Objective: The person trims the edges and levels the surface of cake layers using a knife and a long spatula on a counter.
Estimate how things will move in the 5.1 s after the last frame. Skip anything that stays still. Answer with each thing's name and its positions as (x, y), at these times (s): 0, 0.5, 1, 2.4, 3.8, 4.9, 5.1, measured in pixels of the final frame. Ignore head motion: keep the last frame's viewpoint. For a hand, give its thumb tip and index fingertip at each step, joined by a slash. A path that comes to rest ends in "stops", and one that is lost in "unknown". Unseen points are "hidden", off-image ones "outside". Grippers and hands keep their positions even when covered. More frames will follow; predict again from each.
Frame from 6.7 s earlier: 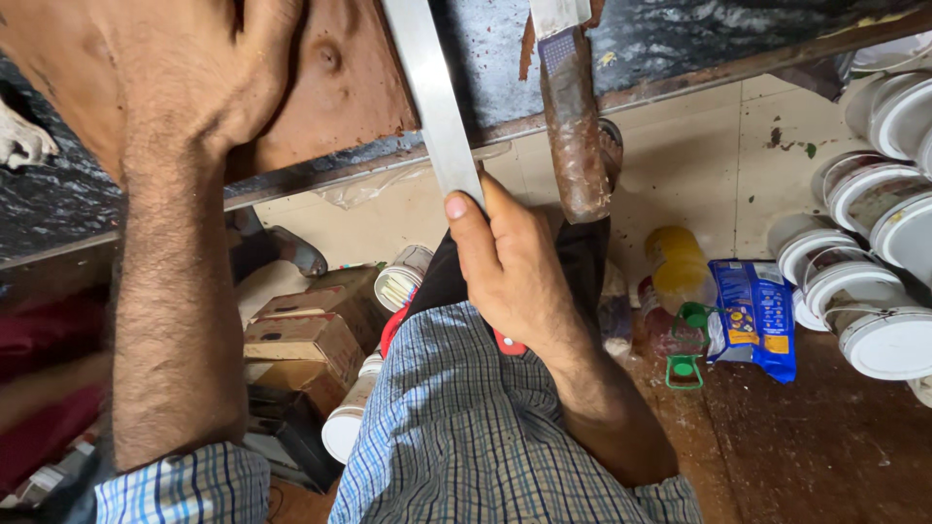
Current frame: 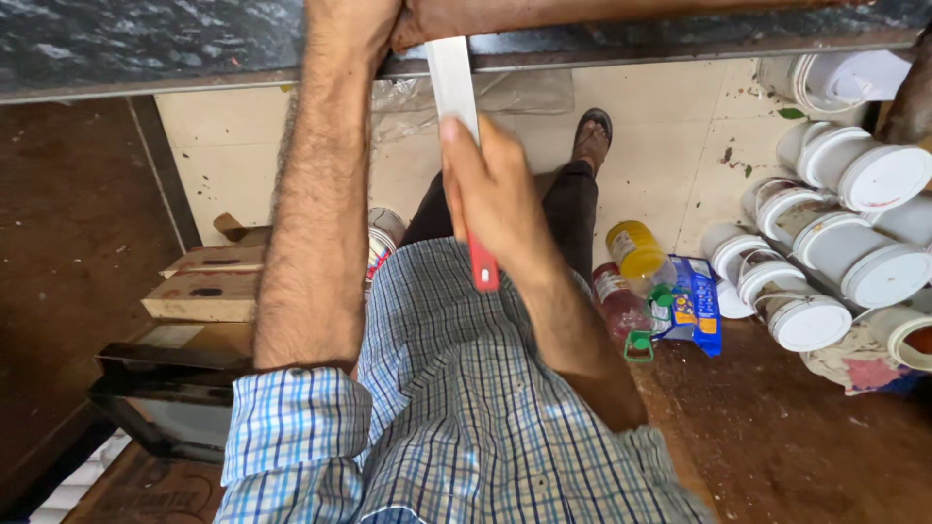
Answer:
red-handled long knife: (456, 102) (447, 95) (506, 238) outside outside stops
thin sponge cake layer with brown crust: (612, 12) (612, 12) (612, 12) outside outside outside outside
right hand: (451, 123)/(450, 166) (449, 136)/(449, 176) (542, 339)/(540, 356) outside outside outside outside

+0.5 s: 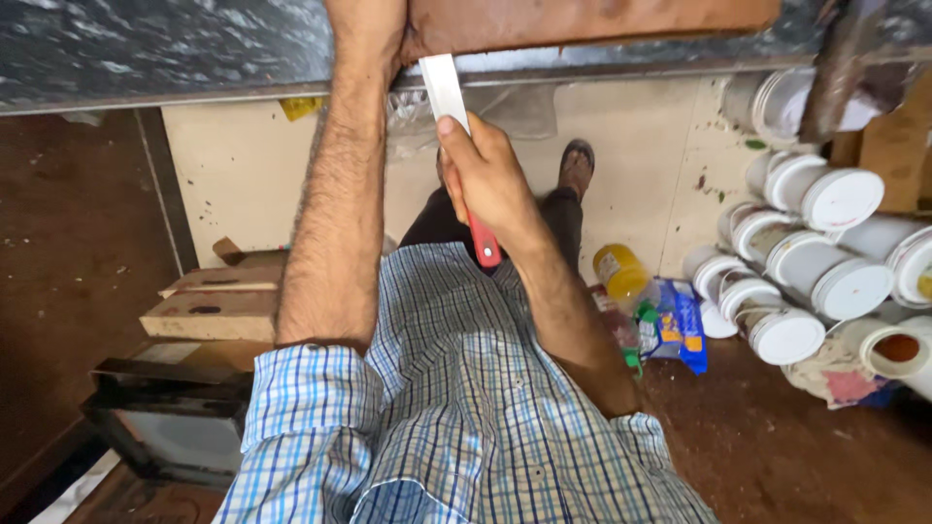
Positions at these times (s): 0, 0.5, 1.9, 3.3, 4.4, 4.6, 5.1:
red-handled long knife: (446, 95) (500, 232) outside outside stops
thin sponge cake layer with brown crust: (582, 20) (582, 20) outside outside outside outside outside
right hand: (449, 127)/(449, 165) (537, 322)/(535, 340) outside outside outside outside outside

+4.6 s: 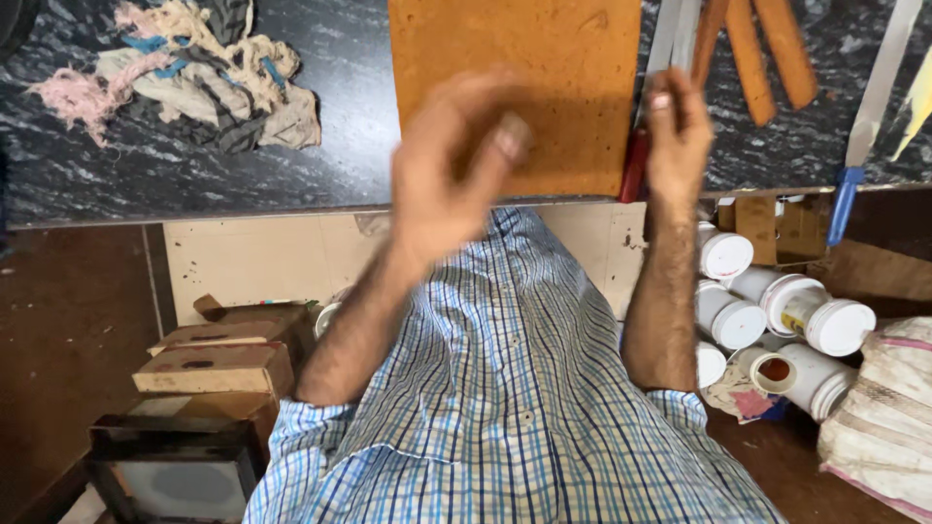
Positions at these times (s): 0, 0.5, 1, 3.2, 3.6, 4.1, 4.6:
thin sponge cake layer with brown crust: (515, 80) (515, 80) (515, 80) (538, 93) (509, 97) (517, 73) (512, 67)
left hand: (505, 147)/(488, 98) (588, 386)/(594, 349) (595, 387)/(592, 344) outside (464, 144)/(386, 104) (436, 103)/(380, 46) (487, 88)/(436, 29)
right hand: (658, 100)/(670, 72) (689, 123)/(709, 106) (660, 128)/(679, 108) (572, 223)/(574, 199) (613, 118)/(644, 88) (603, 114)/(642, 65) (559, 91)/(602, 42)

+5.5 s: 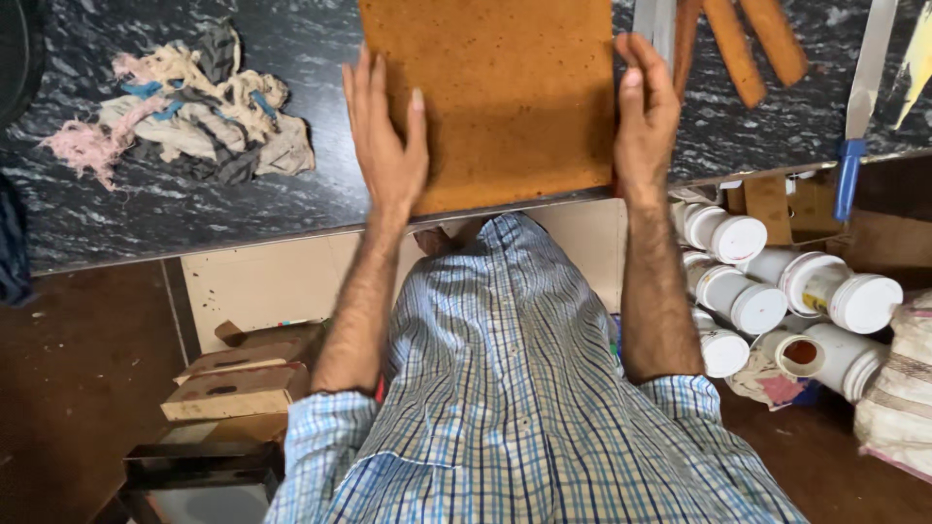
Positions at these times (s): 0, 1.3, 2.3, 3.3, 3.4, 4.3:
thin sponge cake layer with brown crust: (498, 84) (531, 102) (531, 102) (531, 102) (531, 102) (478, 114)
bunch of multicolored rags: (189, 114) (189, 114) (189, 114) (229, 107) (210, 79) (130, 37)
left hand: (419, 96)/(376, 53) (638, 83)/(622, 28) (440, 149)/(389, 112) (264, 105)/(197, 99) (204, 70)/(140, 62) (409, 144)/(350, 102)
right hand: (631, 73)/(620, 45) (681, 90)/(659, 55) (458, 132)/(481, 58) (434, 110)/(484, 48) (433, 110)/(484, 47) (623, 103)/(630, 84)

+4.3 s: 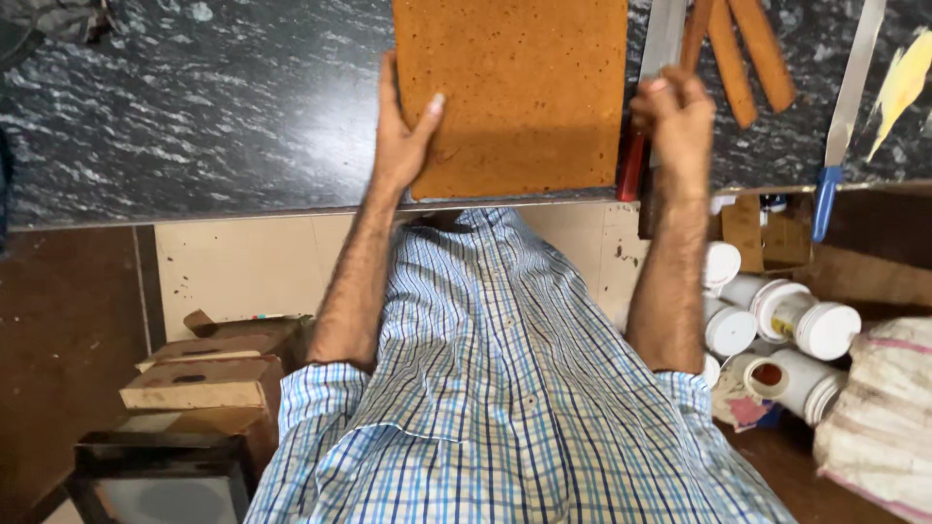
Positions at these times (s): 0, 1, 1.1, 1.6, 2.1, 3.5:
red-handled long knife: (652, 55) (652, 55) (652, 55) (652, 55) (652, 55) (670, 190)
wooden-handled long knife: (673, 51) (673, 51) (673, 51) (673, 51) (744, 119) (733, 163)
thin sponge cake layer with brown crust: (513, 80) (454, 98) (377, 98) (355, 77) (341, 119) (341, 119)
left hand: (441, 101)/(387, 54) (361, 90)/(352, 72) (289, 87)/(270, 69) (434, 99)/(383, 37) (608, 208)/(605, 124) (644, 138)/(635, 93)
right hand: (653, 84)/(659, 70) (529, 121)/(527, 84) (453, 114)/(453, 83) (748, 139)/(762, 127) (730, 216)/(758, 179) (660, 265)/(646, 275)

